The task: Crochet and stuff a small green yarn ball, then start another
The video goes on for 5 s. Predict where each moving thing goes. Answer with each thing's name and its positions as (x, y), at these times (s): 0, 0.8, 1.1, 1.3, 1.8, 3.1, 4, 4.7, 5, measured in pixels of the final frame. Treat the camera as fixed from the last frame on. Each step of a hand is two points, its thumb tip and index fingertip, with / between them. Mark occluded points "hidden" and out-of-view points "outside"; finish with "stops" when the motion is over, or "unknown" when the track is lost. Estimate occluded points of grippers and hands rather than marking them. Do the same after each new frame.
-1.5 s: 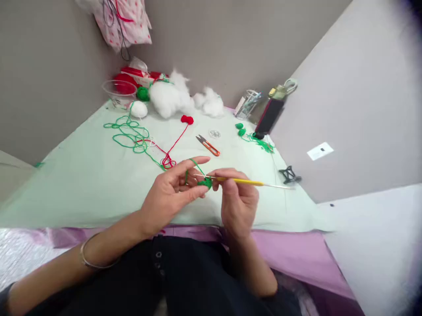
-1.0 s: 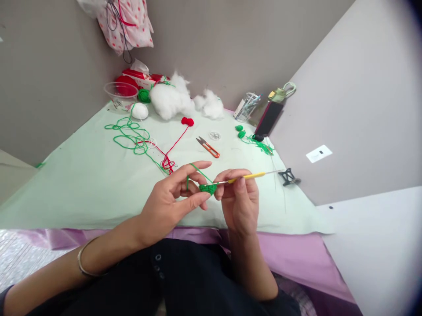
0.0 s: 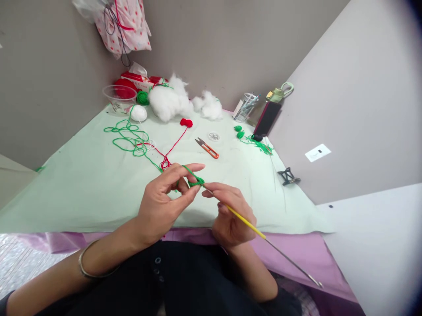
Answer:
yellow-handled crochet hook: (245, 221) (240, 191) (252, 189) (239, 185) (250, 183) (249, 180) (229, 219) (234, 201) (228, 219)
small green crochet piece in progress: (197, 183) (203, 187) (196, 181) (204, 189) (199, 184) (199, 185) (195, 183) (195, 186) (200, 181)
left hand: (198, 187)/(206, 170) (206, 185)/(207, 164) (201, 176)/(206, 169) (206, 186)/(208, 166) (204, 183)/(206, 168) (203, 186)/(204, 163) (200, 185)/(198, 160) (201, 188)/(202, 169) (204, 186)/(201, 160)
right hand: (221, 203)/(214, 194) (215, 185)/(207, 178) (227, 182)/(219, 176) (222, 180)/(213, 178) (232, 181)/(220, 179) (235, 180)/(224, 180) (213, 200)/(206, 193) (215, 192)/(207, 186) (210, 197)/(205, 191)

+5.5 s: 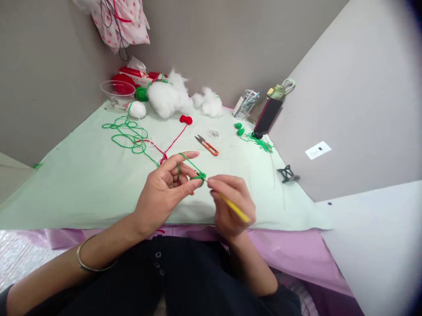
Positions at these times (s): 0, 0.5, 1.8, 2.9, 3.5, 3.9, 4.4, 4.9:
yellow-handled crochet hook: (234, 207) (253, 186) (240, 177) (255, 177) (259, 185) (257, 181) (258, 187) (254, 188)
small green crochet piece in progress: (199, 177) (197, 180) (202, 182) (198, 180) (198, 183) (200, 186) stops
left hand: (206, 181)/(200, 156) (202, 176)/(208, 160) (212, 185)/(209, 154) (204, 182)/(207, 163) (208, 185)/(201, 184) (207, 185)/(198, 183) stops
right hand: (212, 191)/(207, 182) (239, 181)/(230, 180) (221, 174)/(214, 172) (239, 173)/(228, 173) (235, 180)/(224, 179) (241, 177)/(229, 177) (238, 183)/(226, 181) (232, 182)/(222, 180)

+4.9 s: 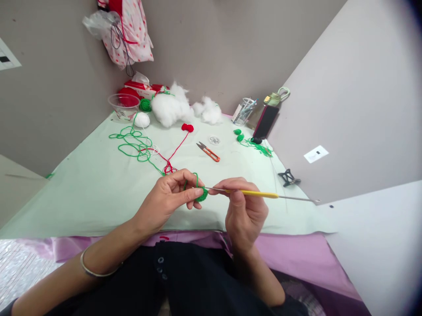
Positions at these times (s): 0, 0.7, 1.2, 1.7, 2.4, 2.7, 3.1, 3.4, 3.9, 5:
yellow-handled crochet hook: (255, 193) (251, 194) (248, 189) (245, 192) (240, 186) (249, 191) (232, 223) (242, 196) (246, 182) (224, 176)
left hand: (205, 190)/(201, 190) (208, 194)/(206, 186) (206, 192)/(207, 167) (208, 194)/(209, 172) (203, 189)/(197, 158) (204, 188)/(197, 158) (207, 189)/(204, 165) (208, 191)/(206, 163) (207, 196)/(214, 173) (214, 198)/(210, 164)
right hand: (234, 188)/(225, 186) (231, 191)/(223, 190) (234, 186)/(225, 186) (226, 190)/(218, 190) (228, 182)/(219, 183) (231, 188)/(218, 189) (210, 200)/(203, 193) (223, 188)/(211, 188) (233, 181)/(223, 188) (223, 173)/(215, 174)

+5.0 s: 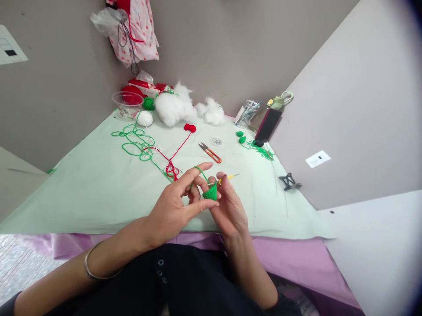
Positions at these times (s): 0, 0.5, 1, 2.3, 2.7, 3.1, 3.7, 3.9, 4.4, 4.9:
yellow-handled crochet hook: (227, 178) (223, 221) (242, 187) (254, 193) (255, 200) (245, 210) (246, 204) (223, 226) (244, 193) (248, 183)
left hand: (216, 199)/(213, 165) (211, 184)/(209, 166) (213, 193)/(212, 165) (209, 186)/(202, 185) (208, 186)/(201, 186) (209, 185)/(201, 184) (213, 192)/(208, 163) (212, 191)/(209, 166) (213, 192)/(213, 169) (210, 193)/(212, 170)
right hand: (226, 174)/(217, 176) (212, 195)/(205, 187) (223, 184)/(215, 183) (233, 184)/(223, 186) (231, 190)/(221, 188) (221, 196)/(213, 191) (220, 195)/(211, 191) (209, 196)/(204, 189) (222, 188)/(214, 186) (237, 179)/(226, 181)

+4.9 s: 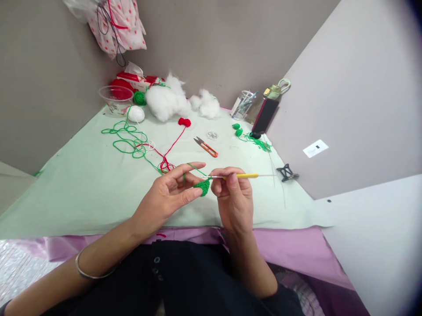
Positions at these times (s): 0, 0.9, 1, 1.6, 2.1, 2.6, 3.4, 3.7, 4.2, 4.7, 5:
yellow-handled crochet hook: (243, 176) (245, 212) (226, 225) (244, 189) (240, 186) (244, 177) (241, 175) (242, 184) (249, 180) (240, 200) (242, 189)
left hand: (204, 188)/(206, 165) (206, 188)/(204, 164) (207, 187)/(203, 160) (205, 185)/(207, 165) (203, 181)/(207, 165) (200, 185)/(209, 170) (205, 191)/(213, 174) (207, 191)/(211, 171) (203, 188)/(206, 170) (204, 185)/(207, 166) (205, 186)/(207, 164)
right hand: (231, 173)/(221, 175) (217, 195)/(207, 190) (206, 196)/(197, 190) (217, 184)/(205, 180) (219, 181)/(211, 180) (232, 174)/(222, 179) (230, 174)/(221, 182) (222, 181)/(213, 181) (235, 178)/(222, 181) (217, 190)/(210, 184) (221, 182)/(210, 182)

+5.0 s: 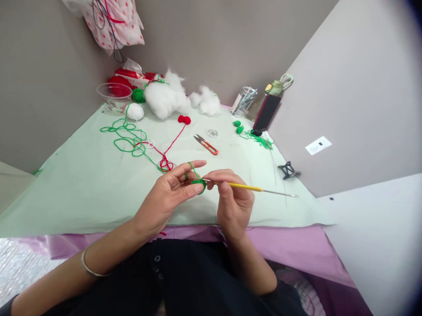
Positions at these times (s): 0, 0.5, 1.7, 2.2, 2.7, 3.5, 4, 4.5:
yellow-handled crochet hook: (243, 186) (245, 173) (243, 178) (248, 194) (246, 183) (216, 225) (227, 208) (241, 182)
small green crochet piece in progress: (200, 184) (199, 196) (202, 189) (195, 183) (200, 187) (203, 184) (200, 191) (199, 188)
left hand: (205, 184)/(206, 162) (209, 195)/(216, 172) (203, 184)/(207, 161) (201, 185)/(203, 161) (204, 184)/(208, 161) (206, 185)/(206, 160) (205, 184)/(205, 160) (201, 181)/(210, 168)
right hand: (221, 180)/(209, 179) (235, 170)/(223, 179) (226, 176)/(217, 178) (222, 188)/(211, 180) (229, 178)/(216, 179) (204, 195)/(195, 190) (206, 189)/(198, 183) (221, 179)/(210, 179)

